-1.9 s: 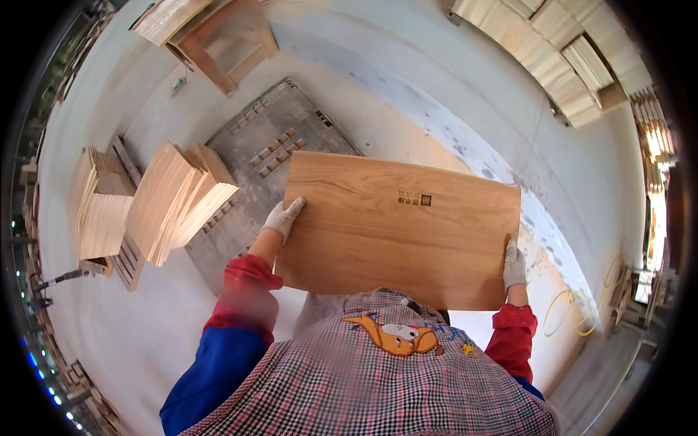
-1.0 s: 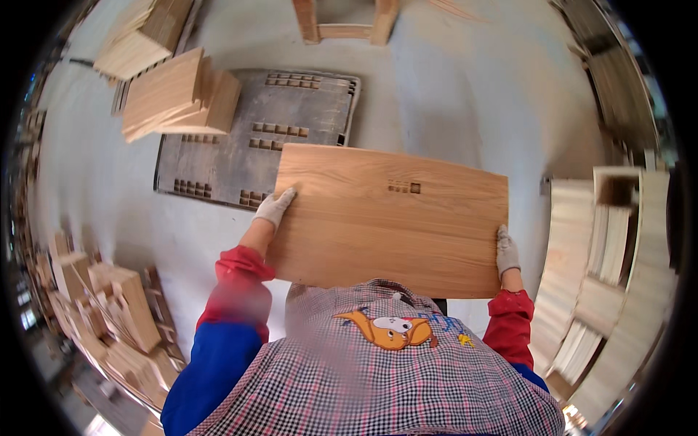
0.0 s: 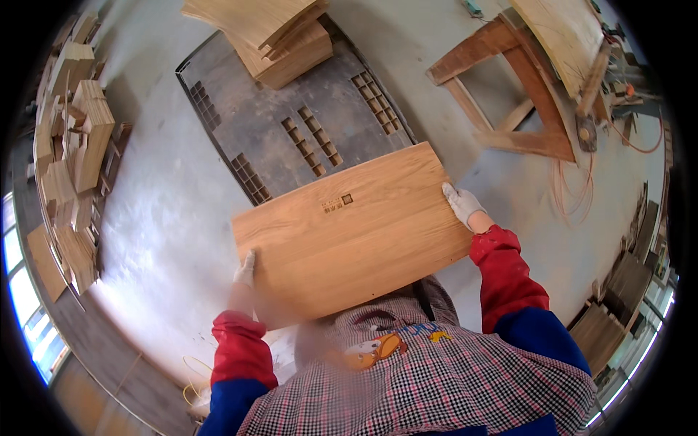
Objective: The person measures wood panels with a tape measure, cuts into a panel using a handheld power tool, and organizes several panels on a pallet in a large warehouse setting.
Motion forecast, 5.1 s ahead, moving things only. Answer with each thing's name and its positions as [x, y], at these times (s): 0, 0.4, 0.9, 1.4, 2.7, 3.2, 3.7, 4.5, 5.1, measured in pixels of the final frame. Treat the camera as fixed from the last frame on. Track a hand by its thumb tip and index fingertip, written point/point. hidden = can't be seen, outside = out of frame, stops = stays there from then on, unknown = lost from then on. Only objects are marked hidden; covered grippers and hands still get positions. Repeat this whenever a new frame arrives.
wood panels with stamped logo: [351, 238] [377, 217] [371, 193] [361, 162] [361, 126] [354, 123] stops
left hand: [252, 249]/[257, 252] [292, 244]/[295, 249] [295, 213]/[298, 221] [299, 148]/[287, 146] [314, 76]/[309, 64] [330, 183]/[325, 171] [283, 246]/[281, 240] [205, 350]/[195, 342] outside
right hand: [445, 187]/[451, 202] [453, 171]/[453, 183] [438, 160]/[441, 172] [438, 182]/[427, 188] [390, 184]/[388, 189] [394, 186]/[393, 188] [425, 251]/[423, 250] [371, 261]/[372, 262] [233, 289]/[233, 277]

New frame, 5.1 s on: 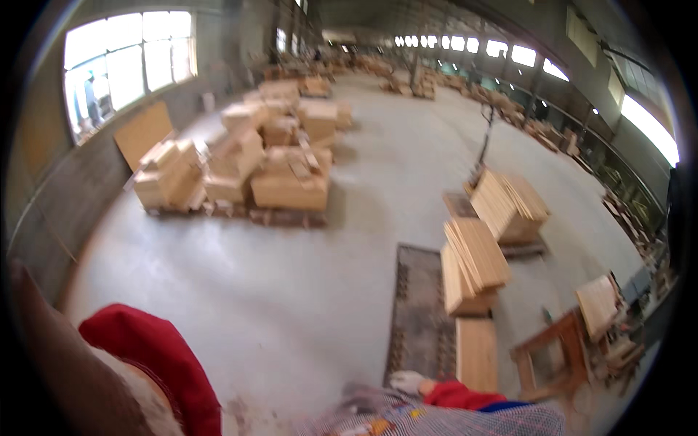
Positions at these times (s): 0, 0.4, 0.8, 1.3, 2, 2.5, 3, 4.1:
left hand: [196, 402]/[142, 330] [273, 191]/[282, 162] [307, 151]/[310, 145] [316, 157]/[319, 158] [359, 161]/[361, 165] [404, 130]/[409, 132] [439, 100]/[443, 95] [486, 181]/[486, 184]
right hand: [397, 386]/[395, 381] [401, 296]/[402, 301] [358, 233]/[358, 237] [371, 272]/[371, 274] [390, 228]/[391, 234] [400, 213]/[400, 221] [418, 216]/[416, 223] [494, 218]/[493, 224]

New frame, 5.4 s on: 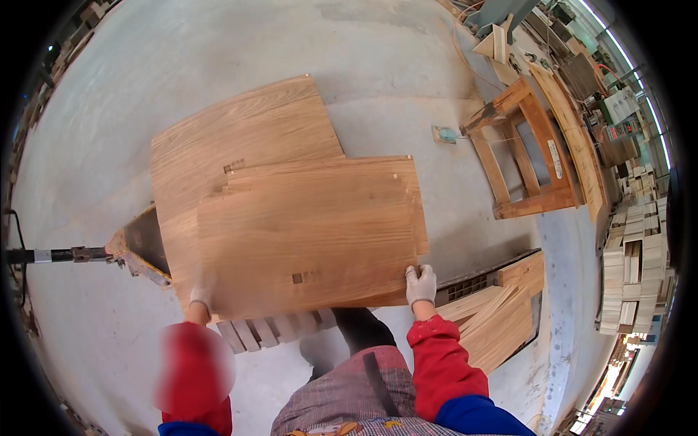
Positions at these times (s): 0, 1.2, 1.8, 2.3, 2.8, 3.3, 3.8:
small stack of wood panels with stamped logo: [305, 240] [295, 292] [311, 290] [301, 297] [315, 360] [344, 415] outside
left hand: [216, 279]/[212, 276] [199, 320]/[198, 316] [201, 296]/[200, 283] [202, 302]/[196, 286] [211, 355]/[216, 348] [211, 377]/[215, 364] [293, 414]/[290, 399]
right hand: [410, 268]/[421, 267] [392, 255]/[394, 258] [436, 251]/[434, 241] [436, 247]/[433, 236] [438, 306]/[440, 300] [443, 385]/[436, 387] [453, 435]/[447, 430]

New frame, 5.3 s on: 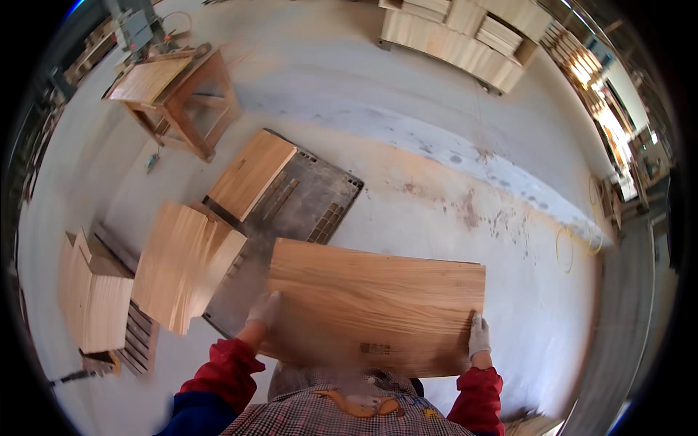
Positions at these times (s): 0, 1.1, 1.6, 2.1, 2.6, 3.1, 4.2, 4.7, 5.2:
wood panels with stamped logo: [251, 174] [251, 174] [251, 174] [251, 174] [251, 174] [251, 174] [266, 183] [266, 182] [273, 183]
small stack of wood panels with stamped logo: [373, 311] [353, 212] [312, 216] [318, 225] [315, 220] [301, 212] [325, 223] [314, 219] [300, 202]
left hand: [273, 294]/[273, 296] [302, 271]/[306, 279] [266, 249]/[272, 260] [279, 254]/[284, 263] [279, 247]/[275, 260] [280, 248]/[278, 259] [337, 226]/[342, 230] [327, 227]/[330, 242] [255, 228]/[244, 239]
right hand: [475, 315]/[468, 319] [382, 139]/[389, 148] [336, 154]/[344, 162] [348, 170]/[353, 174] [347, 170]/[351, 174] [296, 162]/[300, 160] [240, 174]/[239, 174] [252, 164]/[244, 158] [323, 161]/[320, 155]

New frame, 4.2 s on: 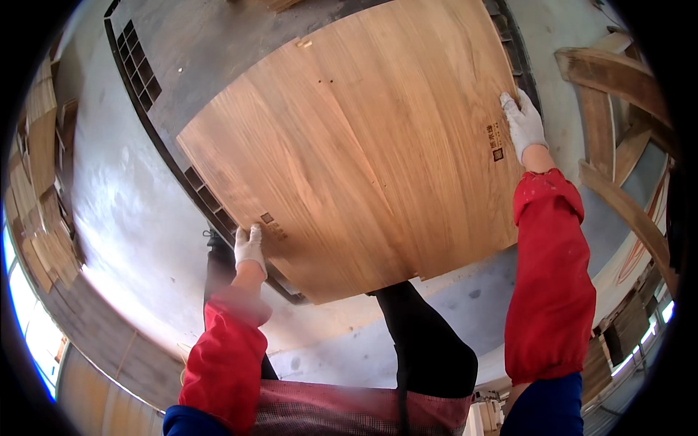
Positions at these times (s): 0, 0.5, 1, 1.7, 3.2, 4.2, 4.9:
wood panels with stamped logo: [431, 142] [430, 143] [418, 147] [415, 146] [435, 152] [442, 145] [443, 150]
small stack of wood panels with stamped logo: [297, 185] [303, 178] [319, 199] stops
left hand: [254, 225]/[252, 222] [253, 211]/[226, 200] [327, 46]/[311, 6] [329, 41]/[317, 11] [319, 46]/[317, 24] [321, 46]/[324, 24] [324, 32]/[322, 26]
right hand: [505, 94]/[504, 88] [507, 141]/[532, 132] [397, 268]/[413, 264] [403, 269]/[414, 263] [414, 270]/[423, 261] [422, 273]/[428, 266] [449, 260]/[450, 260]

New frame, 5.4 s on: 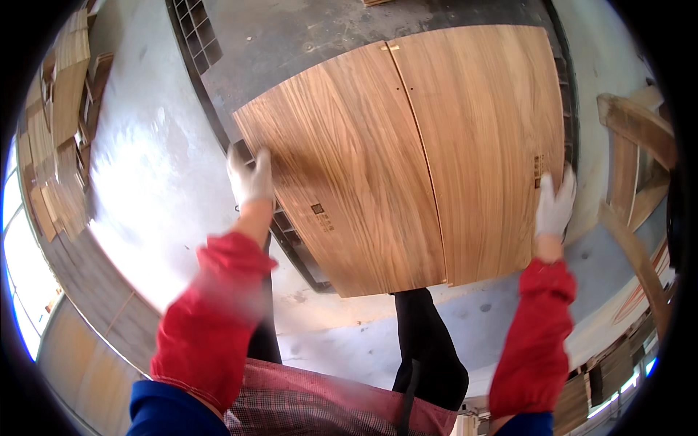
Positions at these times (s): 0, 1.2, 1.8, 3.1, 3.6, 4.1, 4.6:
wood panels with stamped logo: [489, 158] [495, 165] [485, 177] [491, 178] [498, 180] stops
small stack of wood panels with stamped logo: [351, 180] [370, 197] stops
left hand: [272, 146]/[245, 140] [332, 129]/[303, 100] [418, 55]/[409, 24] [422, 52]/[412, 25] [427, 54]/[416, 26] stops
right hand: [550, 179]/[572, 172] [533, 231]/[556, 229] [441, 281]/[449, 275] [445, 278]/[449, 276] [447, 278]/[450, 277] [452, 281]/[452, 283] [548, 209]/[558, 202]

